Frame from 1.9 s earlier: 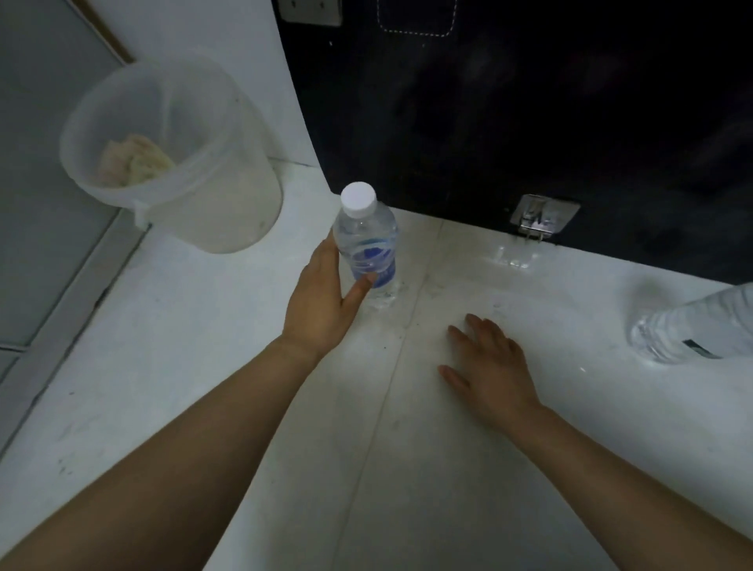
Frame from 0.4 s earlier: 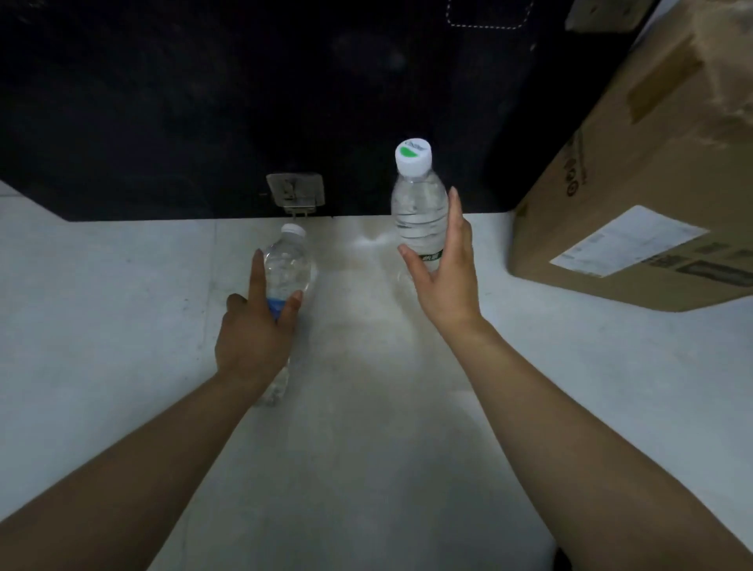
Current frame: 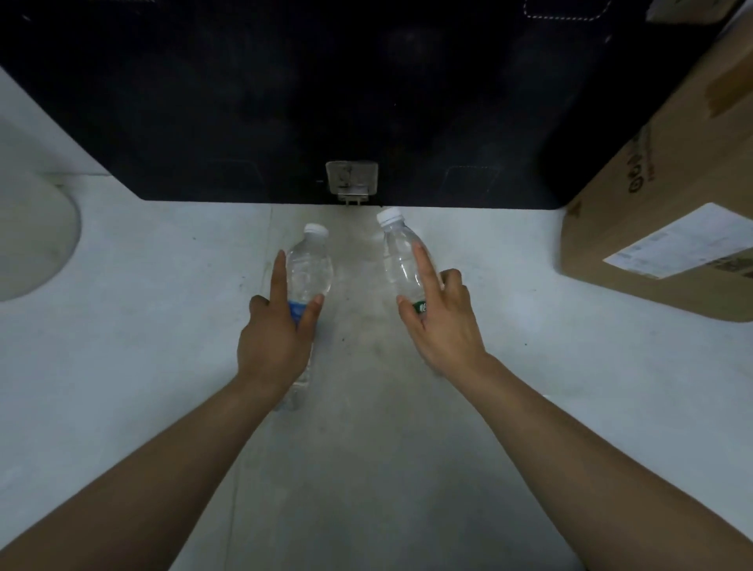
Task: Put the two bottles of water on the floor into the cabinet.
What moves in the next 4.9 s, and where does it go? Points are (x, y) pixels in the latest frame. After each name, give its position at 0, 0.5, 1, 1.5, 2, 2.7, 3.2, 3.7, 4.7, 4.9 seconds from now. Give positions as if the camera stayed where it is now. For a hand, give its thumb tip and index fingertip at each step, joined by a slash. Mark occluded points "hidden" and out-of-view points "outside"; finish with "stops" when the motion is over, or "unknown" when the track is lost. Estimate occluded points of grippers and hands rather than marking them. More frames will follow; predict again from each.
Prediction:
water bottle with blue label and white cap: (302, 313) (142, 400) hidden hidden hidden hidden hidden hidden hidden hidden
water bottle with green label and white-green cap: (415, 288) (407, 318) hidden hidden hidden hidden hidden hidden hidden hidden
left hand: (317, 294)/(278, 250) (162, 347)/(79, 287) unknown
right hand: (401, 294)/(421, 238) (378, 310)/(400, 209) unknown

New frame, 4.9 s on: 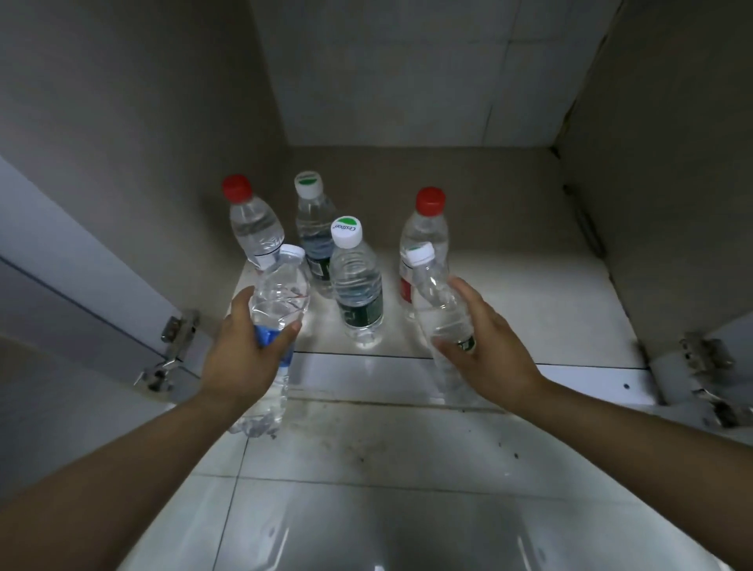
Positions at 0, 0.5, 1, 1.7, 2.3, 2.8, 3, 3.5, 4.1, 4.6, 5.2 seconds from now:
water bottle with blue label and white cap: (275, 340) (279, 323) (285, 309) (287, 291) (272, 291) (270, 294) (265, 294) (255, 291) (244, 289) (260, 282) (252, 284)
water bottle with green label and white-green cap: (445, 323) (489, 280) (495, 288) stops
water bottle with green label and white-green cap: (358, 286) (358, 286) (358, 286) (358, 286) (358, 286) (358, 286) (361, 292) (347, 284) (328, 285) (325, 283) (315, 282)
left hand: (297, 321)/(263, 290) (303, 305)/(266, 273) (306, 306)/(264, 268) (301, 300)/(258, 267) (292, 298)/(246, 266) (273, 276)/(239, 230) (264, 250)/(252, 214) (224, 253)/(225, 221) (222, 247)/(219, 219) (232, 242)/(230, 209) (228, 243)/(228, 211)
right hand: (429, 335)/(450, 272) (466, 306)/(506, 251) (479, 377)/(502, 334) (471, 373)/(493, 360) (408, 375)/(423, 358) (345, 265)/(346, 204) (342, 267)/(331, 215) (327, 246)/(315, 213) (310, 256)/(293, 212) (305, 248)/(294, 213) (294, 246)/(286, 210)

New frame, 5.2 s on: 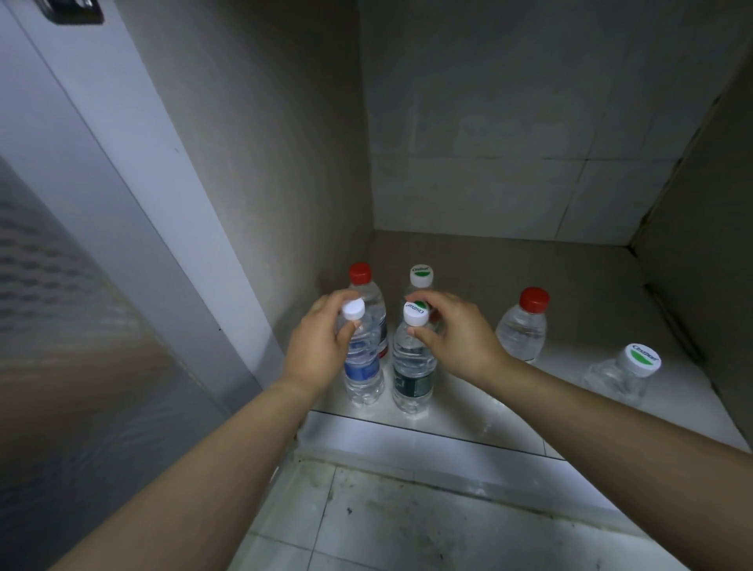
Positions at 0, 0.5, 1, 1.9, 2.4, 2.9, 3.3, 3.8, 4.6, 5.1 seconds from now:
water bottle with blue label and white cap: (361, 357) (358, 353) (358, 353) (364, 345) (357, 349) (351, 351) (386, 334) stops
water bottle with red cap and red label: (519, 338) (519, 338) (519, 338) (519, 338) (519, 338) (519, 338) (519, 338) (510, 340) (488, 324) (488, 318)
water bottle with red cap and red label: (369, 304) (369, 304) (373, 303) (363, 285) stops
left hand: (354, 321)/(358, 294) (360, 276)/(350, 257) (363, 278)/(366, 259) (363, 290)/(360, 286) (358, 316)/(357, 293) (353, 313)/(358, 289) (410, 303)/(409, 273) (424, 317)/(428, 293) (427, 315)/(429, 293) (420, 316)/(424, 287)
right hand: (411, 329)/(406, 298) (415, 274)/(423, 247) (409, 287)/(408, 264) (408, 276)/(407, 261) (401, 325)/(402, 300) (400, 320)/(404, 291) (488, 314)/(488, 280) (501, 295)/(497, 281) (476, 287)/(470, 267) (475, 284)/(472, 268)

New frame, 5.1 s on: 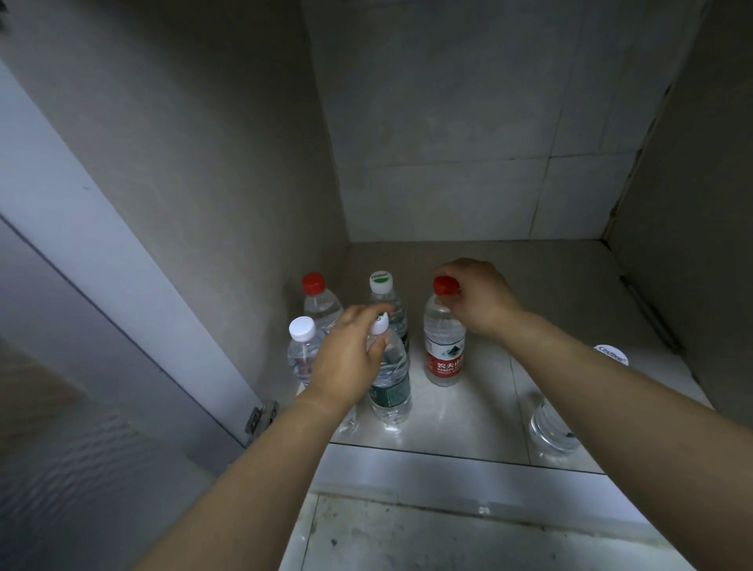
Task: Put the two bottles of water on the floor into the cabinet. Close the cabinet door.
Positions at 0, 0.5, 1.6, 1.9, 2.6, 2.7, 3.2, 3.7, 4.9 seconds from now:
water bottle with green label and white-green cap: (562, 414) (562, 414) (453, 378) (450, 376) (450, 379) (449, 381) (444, 375) (443, 377) (435, 365)
water bottle with green label and white-green cap: (389, 374) (390, 375) (388, 374) (389, 374) (389, 374) (390, 375) (390, 375) (393, 372) (381, 356)
water bottle with red cap and red label: (445, 333) (441, 317) stops
left hand: (385, 333)/(387, 302) (390, 318)/(390, 300) (381, 325)/(377, 306) (382, 328)/(377, 310) (384, 334)/(378, 310) (386, 339)/(378, 312) (381, 332)/(383, 305) (400, 344)/(385, 300) unknown
right hand: (440, 294)/(437, 278) (512, 339)/(503, 303) (444, 341)/(444, 319) (448, 349)/(441, 319) (438, 347)/(440, 320) (439, 353)/(439, 322) (433, 343)/(435, 315) (433, 342)/(438, 313) unknown

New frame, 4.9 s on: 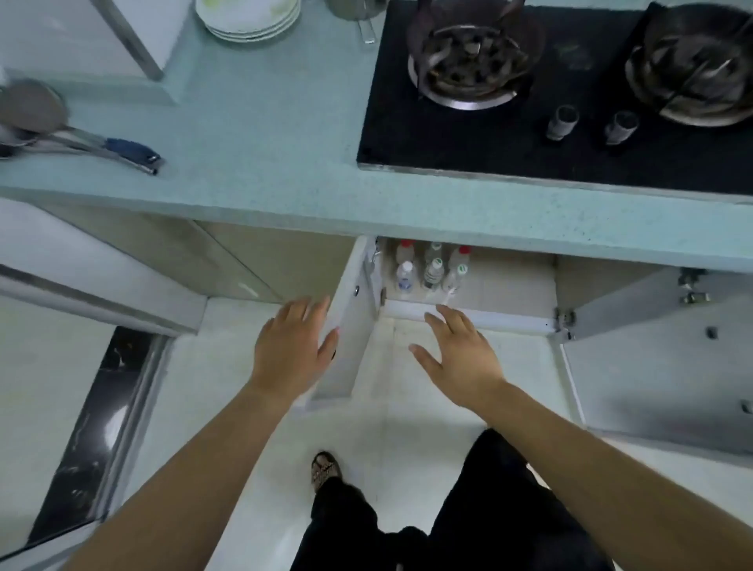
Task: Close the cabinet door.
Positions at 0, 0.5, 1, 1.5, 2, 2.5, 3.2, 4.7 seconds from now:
beige cabinet door with white edges: (347, 320) (343, 327) (356, 319) (401, 320) (434, 298) (435, 296) (394, 275) (394, 275)
beige cabinet door with white edges: (671, 365) (671, 365) (671, 365) (671, 365) (671, 365) (671, 365) (671, 365) (687, 364)
left hand: (336, 326)/(322, 301) (295, 299)/(301, 279) (323, 311)/(344, 300) (365, 323)/(399, 302) (424, 302)/(445, 267) (438, 292)/(446, 256) (590, 307)/(606, 272) outside
right hand: (412, 341)/(427, 309) (322, 338)/(351, 317) (316, 344)/(336, 330) (416, 356)/(419, 347) (463, 312)/(497, 291) (484, 305)/(511, 275) (651, 354)/(680, 341) outside

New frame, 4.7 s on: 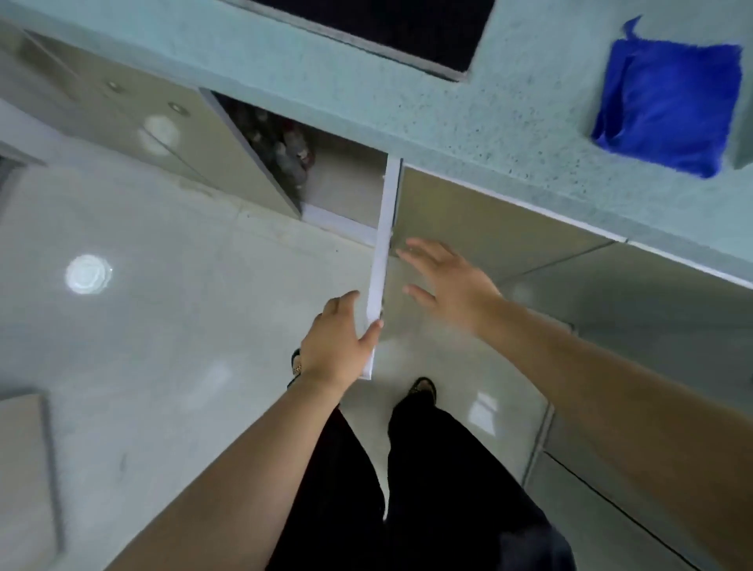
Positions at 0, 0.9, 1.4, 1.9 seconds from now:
beige cabinet door with white edges: (381, 265) (348, 236) (345, 202) (348, 193)
left hand: (376, 316)/(352, 288) (231, 237)/(241, 220) (208, 144)/(218, 132) (213, 142)/(216, 116)
right hand: (406, 283)/(399, 246) (307, 251)/(295, 202) (266, 190)/(282, 139) (283, 193)/(289, 132)

